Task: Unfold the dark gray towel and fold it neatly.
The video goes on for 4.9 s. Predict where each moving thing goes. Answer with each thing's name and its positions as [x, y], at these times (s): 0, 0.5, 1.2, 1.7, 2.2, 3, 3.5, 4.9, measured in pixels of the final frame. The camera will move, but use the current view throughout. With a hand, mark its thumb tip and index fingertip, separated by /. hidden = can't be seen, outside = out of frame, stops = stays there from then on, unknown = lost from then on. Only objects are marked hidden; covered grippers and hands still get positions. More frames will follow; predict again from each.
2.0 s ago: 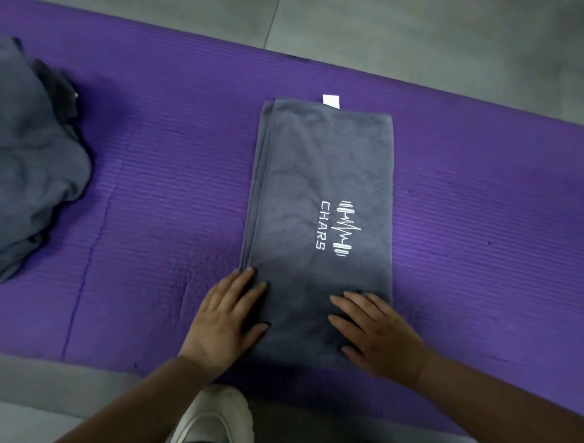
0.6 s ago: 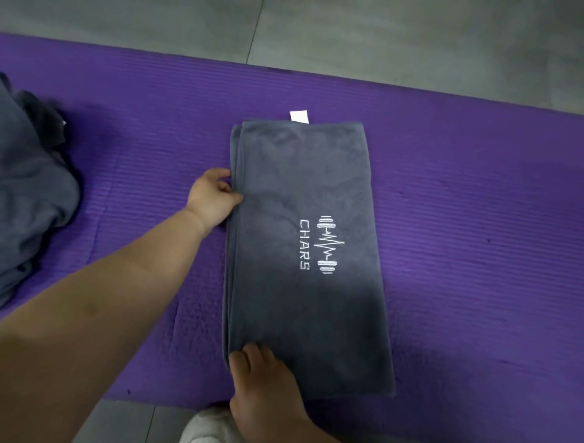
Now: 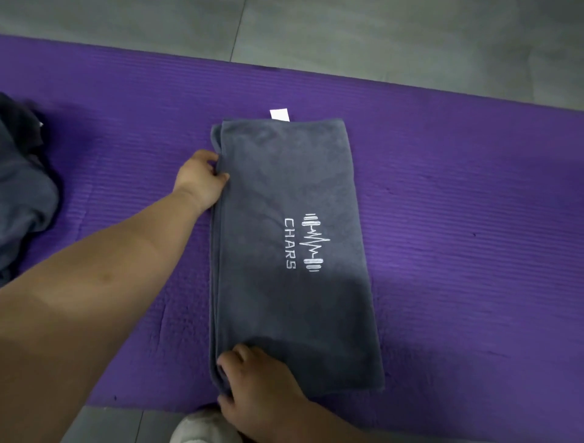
dark gray towel with white logo: [292, 256] [292, 254] [297, 284] [296, 250] [294, 224] [295, 225] [296, 225] [303, 231]
left hand: [225, 170]/[214, 155] [274, 433]/[289, 370] [262, 390]/[277, 378] [268, 244]/[253, 221] [242, 160]/[228, 145] [251, 294]/[262, 250] [234, 284]/[242, 245] [242, 181]/[226, 210]
right hand: [218, 394]/[222, 360] outside/[364, 362] [365, 386]/[380, 386] [361, 200]/[354, 200] [352, 159]/[352, 147] [361, 270]/[376, 276] [364, 300]/[362, 251] [381, 210]/[391, 211]

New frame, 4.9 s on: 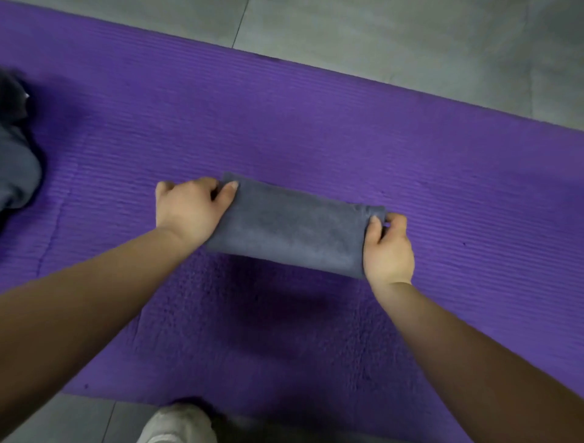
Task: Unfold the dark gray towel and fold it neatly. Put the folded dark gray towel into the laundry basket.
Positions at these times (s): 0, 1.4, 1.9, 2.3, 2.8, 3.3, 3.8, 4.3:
dark gray towel with white logo: [294, 228] [290, 226] [423, 297] hidden hidden hidden hidden hidden
left hand: [235, 173]/[216, 201] [254, 208]/[248, 212] [368, 142]/[403, 142] unknown
right hand: [375, 212]/[384, 214] [326, 248]/[338, 227] outside/[503, 412] unknown

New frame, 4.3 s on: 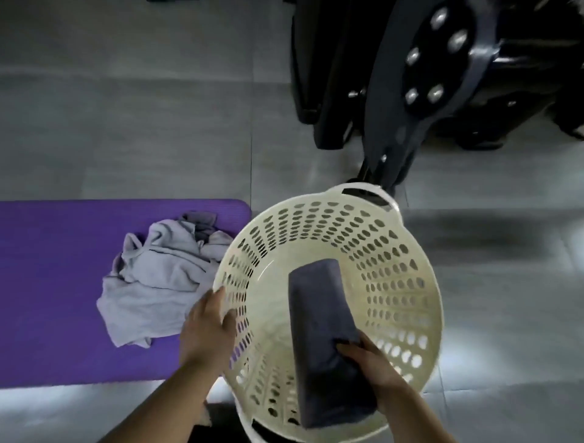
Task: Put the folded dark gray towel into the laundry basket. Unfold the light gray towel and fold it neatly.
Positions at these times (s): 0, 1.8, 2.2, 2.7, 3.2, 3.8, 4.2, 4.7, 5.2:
dark gray towel with white logo: [326, 343] [264, 293] [245, 320] [245, 320] [245, 320] [245, 320] [245, 320] hidden hidden
light gray towel with white logo: [164, 272] [164, 272] [164, 272] [155, 270] [14, 266] hidden hidden hidden hidden
left hand: [229, 307]/[220, 286] [227, 302]/[219, 276] [130, 297]/[145, 294] [54, 352]/[62, 354] outside unknown
right hand: [326, 355]/[328, 343] [267, 326]/[268, 322] [179, 259]/[181, 254] [153, 260]/[167, 241] outside/[13, 235] unknown

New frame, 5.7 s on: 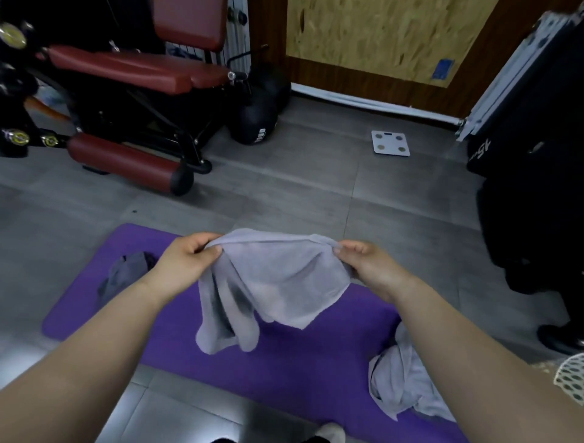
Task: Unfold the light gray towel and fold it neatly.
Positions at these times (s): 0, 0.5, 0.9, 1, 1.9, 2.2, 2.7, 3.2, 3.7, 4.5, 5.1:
light gray towel with white logo: [269, 279] [240, 257] [241, 261] [237, 270] [308, 289] [293, 333] [290, 340] [286, 355] [290, 352] [293, 346] [292, 345]
left hand: [219, 245]/[234, 241] [223, 218]/[222, 213] [201, 248]/[205, 244] [188, 254]/[194, 249] [250, 294]/[251, 296] [269, 364]/[265, 366] [284, 320]/[288, 305] [286, 336]/[284, 334] [280, 327]/[276, 323] [257, 306]/[249, 294] [250, 304]/[248, 307]
right hand: [328, 250]/[321, 258] [297, 257]/[298, 225] [303, 264]/[297, 262] [303, 268]/[293, 275] [371, 322]/[363, 315] [341, 377]/[335, 367] [340, 361]/[348, 361] [338, 369]/[344, 375] [344, 332]/[348, 332] [344, 366]/[350, 358] [308, 360]/[311, 352]

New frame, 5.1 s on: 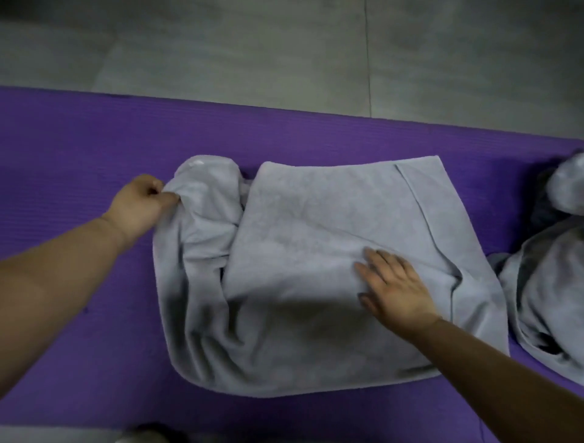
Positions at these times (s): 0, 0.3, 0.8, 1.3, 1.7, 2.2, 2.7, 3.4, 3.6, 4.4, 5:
light gray towel with white logo: [315, 274] [290, 258] [284, 268] [261, 272] [283, 280] [274, 282] [330, 273] [325, 278] [310, 261] [215, 242] [219, 261]
left hand: [175, 192]/[167, 198] [13, 227]/outside [38, 228]/[22, 222] outside [42, 324]/[78, 347] outside/[25, 324] [67, 341]/[81, 331] [58, 350]/[33, 352] [21, 262]/outside outside outside
right hand: [365, 300]/[363, 278] [356, 242]/[360, 230] [225, 210]/[224, 194] [120, 195]/[133, 188] [136, 217]/[156, 218] [56, 238]/[54, 244] [213, 295]/[203, 254] [233, 222]/[232, 214] [203, 128]/[198, 123] outside [143, 151]/[154, 146]

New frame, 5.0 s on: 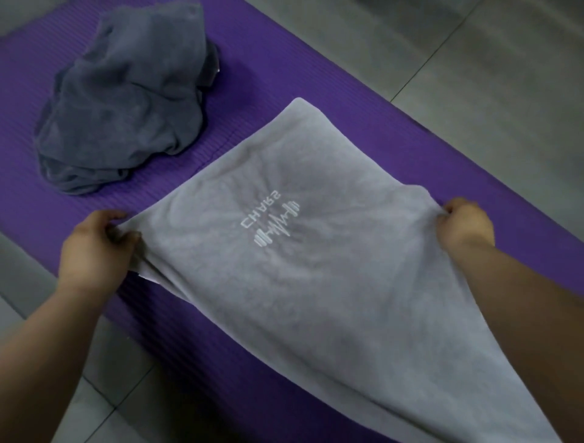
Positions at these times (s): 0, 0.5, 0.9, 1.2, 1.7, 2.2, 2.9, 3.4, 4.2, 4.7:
light gray towel with white logo: [374, 315] [370, 307] [360, 316] [360, 311] [368, 295] [368, 295] [391, 302] [397, 319] [384, 340] [396, 331]
left hand: [135, 232]/[121, 215] [287, 188]/[277, 182] [316, 123]/[323, 110] [318, 107]/[315, 83] [299, 285]/[277, 251] [408, 423]/[397, 392] outside outside [558, 430]/[507, 361] outside/[523, 368]
right hand: [447, 214]/[447, 209] [417, 277]/[433, 259] [418, 278]/[436, 259] [423, 270]/[438, 258] [416, 275]/[438, 248] outside outside outside outside outside

